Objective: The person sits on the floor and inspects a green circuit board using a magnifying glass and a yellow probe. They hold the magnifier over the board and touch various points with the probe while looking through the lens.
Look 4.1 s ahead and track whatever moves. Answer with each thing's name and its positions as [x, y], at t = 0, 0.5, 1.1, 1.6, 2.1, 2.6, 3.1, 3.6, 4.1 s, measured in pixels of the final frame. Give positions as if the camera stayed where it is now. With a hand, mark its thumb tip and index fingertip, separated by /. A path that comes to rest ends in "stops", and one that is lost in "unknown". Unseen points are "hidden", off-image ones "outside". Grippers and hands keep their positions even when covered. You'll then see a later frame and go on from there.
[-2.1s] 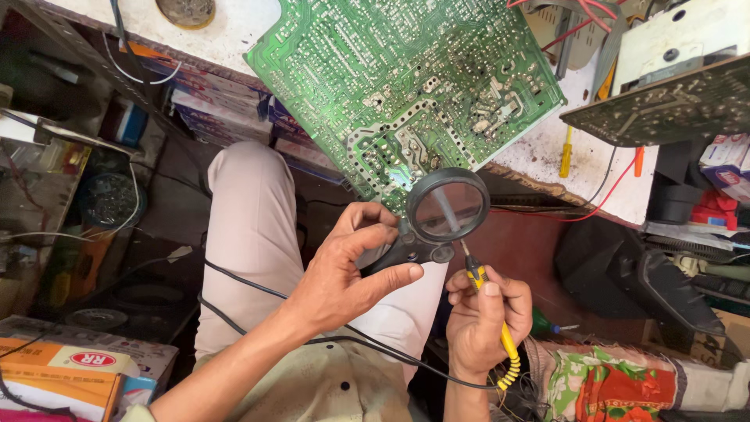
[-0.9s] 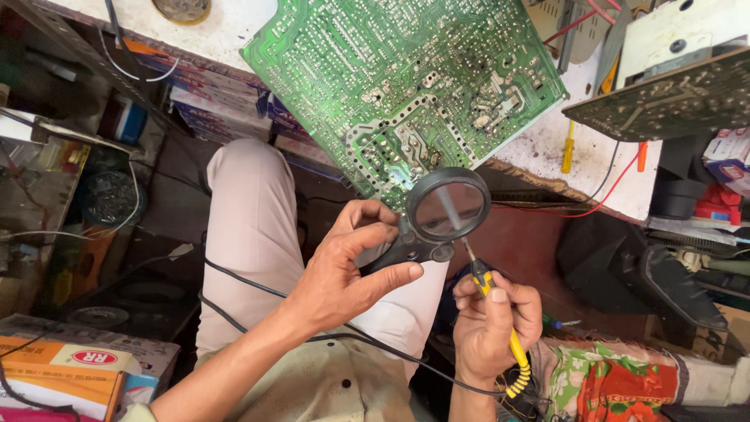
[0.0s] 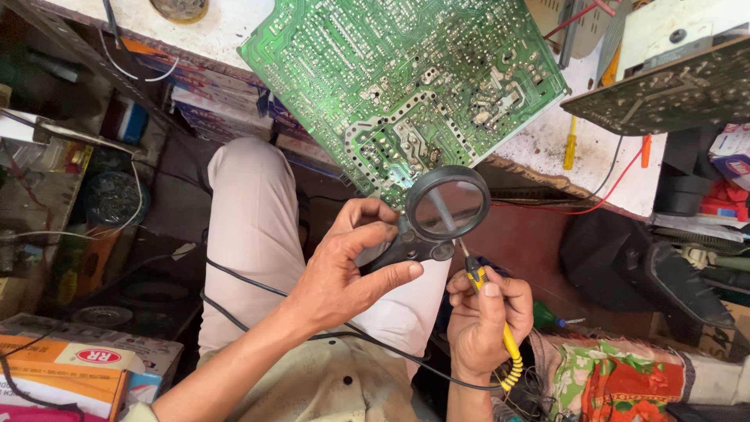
right hand: [494, 286]/[489, 278] [497, 288]/[494, 278] [495, 292]/[493, 281] [478, 294]/[482, 282] [492, 289]/[493, 279] stops

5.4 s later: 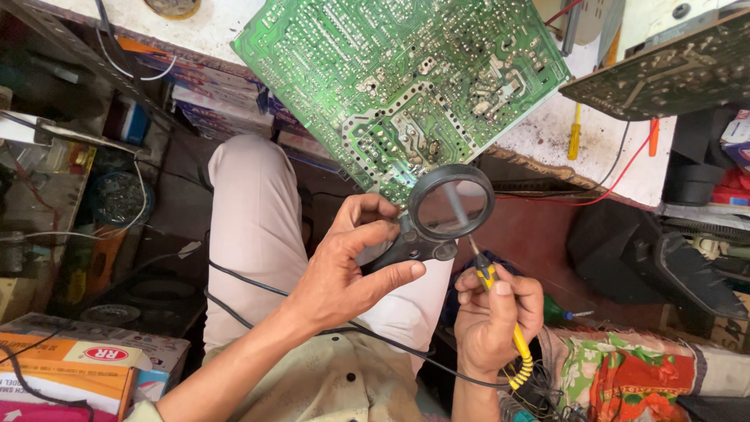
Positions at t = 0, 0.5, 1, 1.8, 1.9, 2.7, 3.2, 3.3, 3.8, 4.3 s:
yellow corded probe (soldering iron): [493, 287] [488, 287] [489, 287] [488, 288] [488, 288] [488, 287] [492, 288] [487, 290] [477, 292] [486, 289]
right hand: [503, 283]/[501, 274] [497, 284]/[492, 273] [499, 286]/[495, 275] [498, 286]/[496, 273] [497, 286]/[496, 273] [498, 284]/[494, 273] [502, 289]/[499, 276] [498, 287]/[494, 276] [478, 291]/[485, 280] [492, 287]/[493, 277]

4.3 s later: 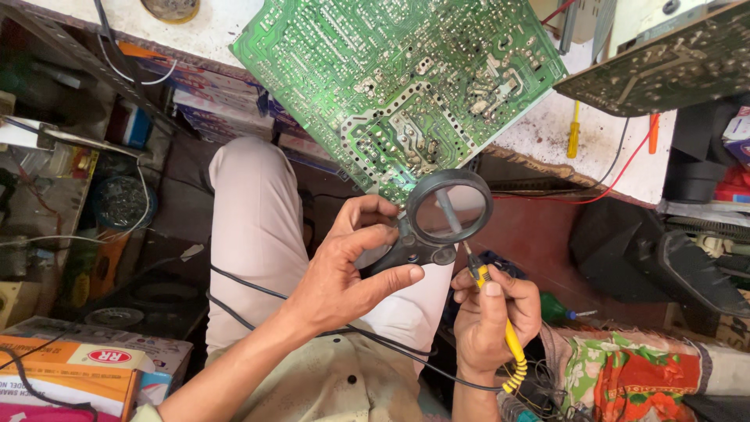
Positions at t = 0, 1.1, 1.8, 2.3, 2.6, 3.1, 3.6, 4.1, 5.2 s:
black magnifying glass: [431, 225] [442, 214] stops
yellow corded probe (soldering iron): [486, 288] [499, 277] [500, 278] [499, 276] [500, 275] [499, 275] [501, 275] [504, 276] [499, 272]
left hand: [417, 281]/[401, 245] [427, 270]/[412, 237] stops
right hand: [493, 286]/[493, 276] [507, 275]/[505, 263] [509, 276]/[510, 264] [508, 275]/[506, 263] [509, 273]/[507, 263] [509, 273]/[506, 263] [509, 272]/[508, 263] [513, 274]/[512, 266] [509, 269]/[505, 260]

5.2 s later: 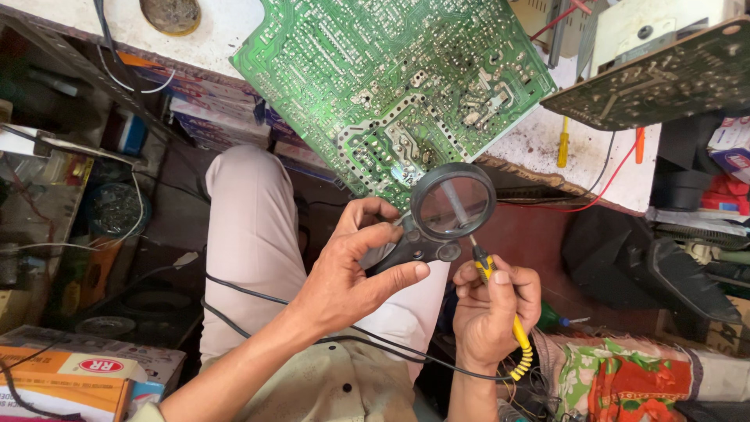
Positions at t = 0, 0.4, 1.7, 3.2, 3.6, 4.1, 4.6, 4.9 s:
right hand: [502, 276]/[498, 267] [500, 275]/[498, 266] [502, 277]/[499, 269] [510, 281]/[509, 271] [507, 279]/[504, 270] [476, 283]/[487, 275] [486, 285]/[493, 277] [482, 283]/[490, 274]

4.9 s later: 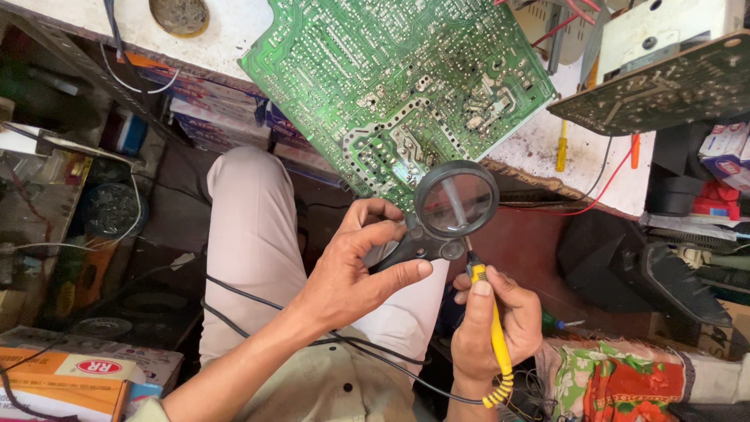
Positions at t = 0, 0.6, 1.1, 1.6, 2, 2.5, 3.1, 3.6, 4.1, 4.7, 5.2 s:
yellow corded probe (soldering iron): [482, 284] [477, 277] [471, 273] [472, 271] [472, 271] [473, 273] [475, 271] [476, 271] [478, 274] [489, 276] [502, 264]
right hand: [482, 285]/[490, 276] [478, 277]/[484, 266] [470, 275]/[481, 260] [471, 270]/[482, 258] [471, 271]/[482, 258] [475, 274]/[486, 262] [475, 271]/[486, 258] [477, 269]/[486, 259] [478, 271]/[489, 261] [491, 277]/[498, 268] [516, 257]/[506, 254]

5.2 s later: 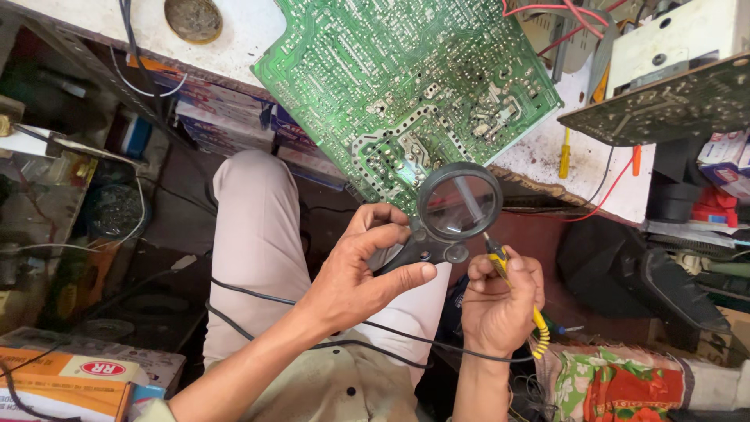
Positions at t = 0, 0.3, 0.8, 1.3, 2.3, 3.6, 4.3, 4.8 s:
black magnifying glass: [442, 222] [441, 221] [441, 221] [441, 220] [439, 218] [423, 236] stops
yellow corded probe (soldering iron): [505, 270] [504, 269] [503, 269] [507, 269] [505, 265] [500, 291] [492, 294] [489, 292]
left hand: [429, 278]/[413, 245] [428, 277]/[413, 245] [427, 278]/[413, 248] [429, 277]/[415, 246] [429, 276]/[414, 247] [413, 290]/[405, 264] [417, 296]/[408, 265] [417, 295]/[409, 267]
right hand: [519, 263]/[509, 259] [517, 261]/[505, 256] [516, 262]/[507, 259] [519, 260]/[512, 259] [518, 257]/[510, 254] [513, 286]/[508, 280] [502, 290]/[497, 281] [500, 289]/[496, 279]

